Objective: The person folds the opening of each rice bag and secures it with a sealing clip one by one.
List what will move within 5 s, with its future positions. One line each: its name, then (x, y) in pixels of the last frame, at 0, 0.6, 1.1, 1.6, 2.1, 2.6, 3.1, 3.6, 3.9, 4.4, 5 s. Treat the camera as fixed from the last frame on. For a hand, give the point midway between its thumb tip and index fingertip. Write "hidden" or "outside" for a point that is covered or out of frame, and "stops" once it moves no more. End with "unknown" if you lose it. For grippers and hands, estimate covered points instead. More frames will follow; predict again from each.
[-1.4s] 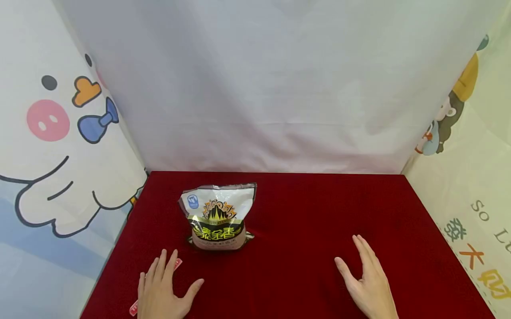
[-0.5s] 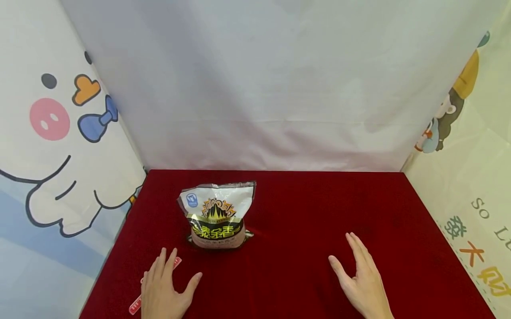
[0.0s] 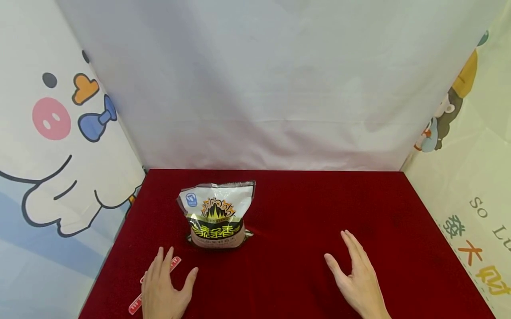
right hand: (326, 237) (319, 236) (314, 233) (309, 231) (305, 230) (300, 229) (297, 227) (289, 223) (285, 223) (280, 223) (275, 221)

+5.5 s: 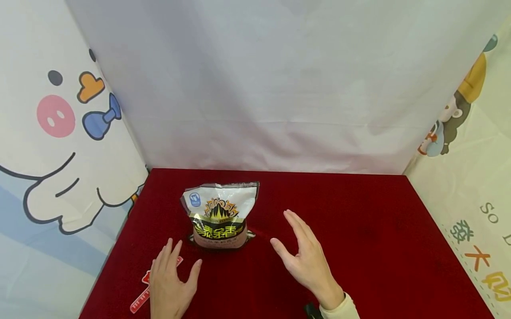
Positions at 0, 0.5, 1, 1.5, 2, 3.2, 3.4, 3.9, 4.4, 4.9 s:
left hand: (192, 245) (192, 245) (192, 244) (193, 243) (193, 241) (194, 236) (193, 234) (192, 233) stops
right hand: (274, 222) (271, 220) (268, 217) (266, 216) (264, 214) (255, 215) (253, 215) unknown

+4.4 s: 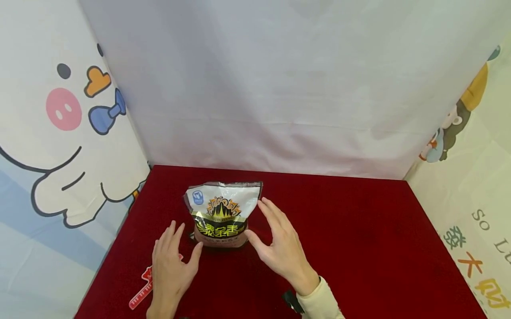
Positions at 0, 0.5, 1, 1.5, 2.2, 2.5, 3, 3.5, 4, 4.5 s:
left hand: (193, 229) (193, 227) (198, 225) (197, 224) (200, 221) (199, 221) (195, 219) (195, 218) (193, 217) (191, 217)
right hand: (249, 213) (247, 211) (245, 209) (243, 208) (239, 205) (236, 204) (235, 202) (234, 200) (233, 198) (232, 195)

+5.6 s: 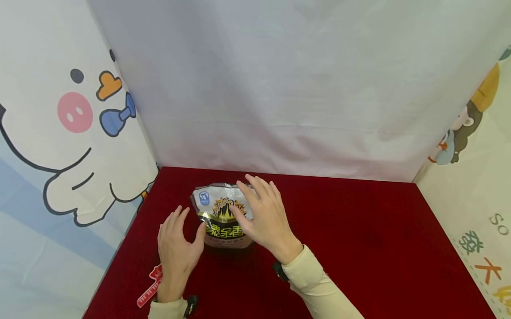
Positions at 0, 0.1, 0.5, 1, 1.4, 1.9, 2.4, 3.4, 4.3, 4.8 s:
left hand: (196, 213) (196, 213) (197, 211) (197, 209) (198, 208) (197, 206) (195, 205) (201, 198) (199, 195) (198, 193)
right hand: (233, 193) (233, 192) (231, 191) (229, 189) (230, 186) (226, 185) (223, 186) (224, 180) (216, 184) (212, 183)

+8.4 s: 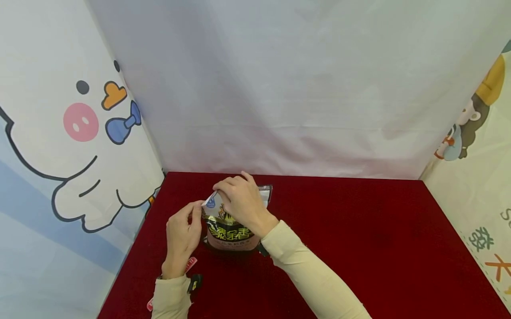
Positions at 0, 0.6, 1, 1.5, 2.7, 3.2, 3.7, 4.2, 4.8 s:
left hand: (202, 201) (207, 203) (206, 205) (207, 204) (215, 198) (213, 200) (212, 202) (208, 205) (204, 207)

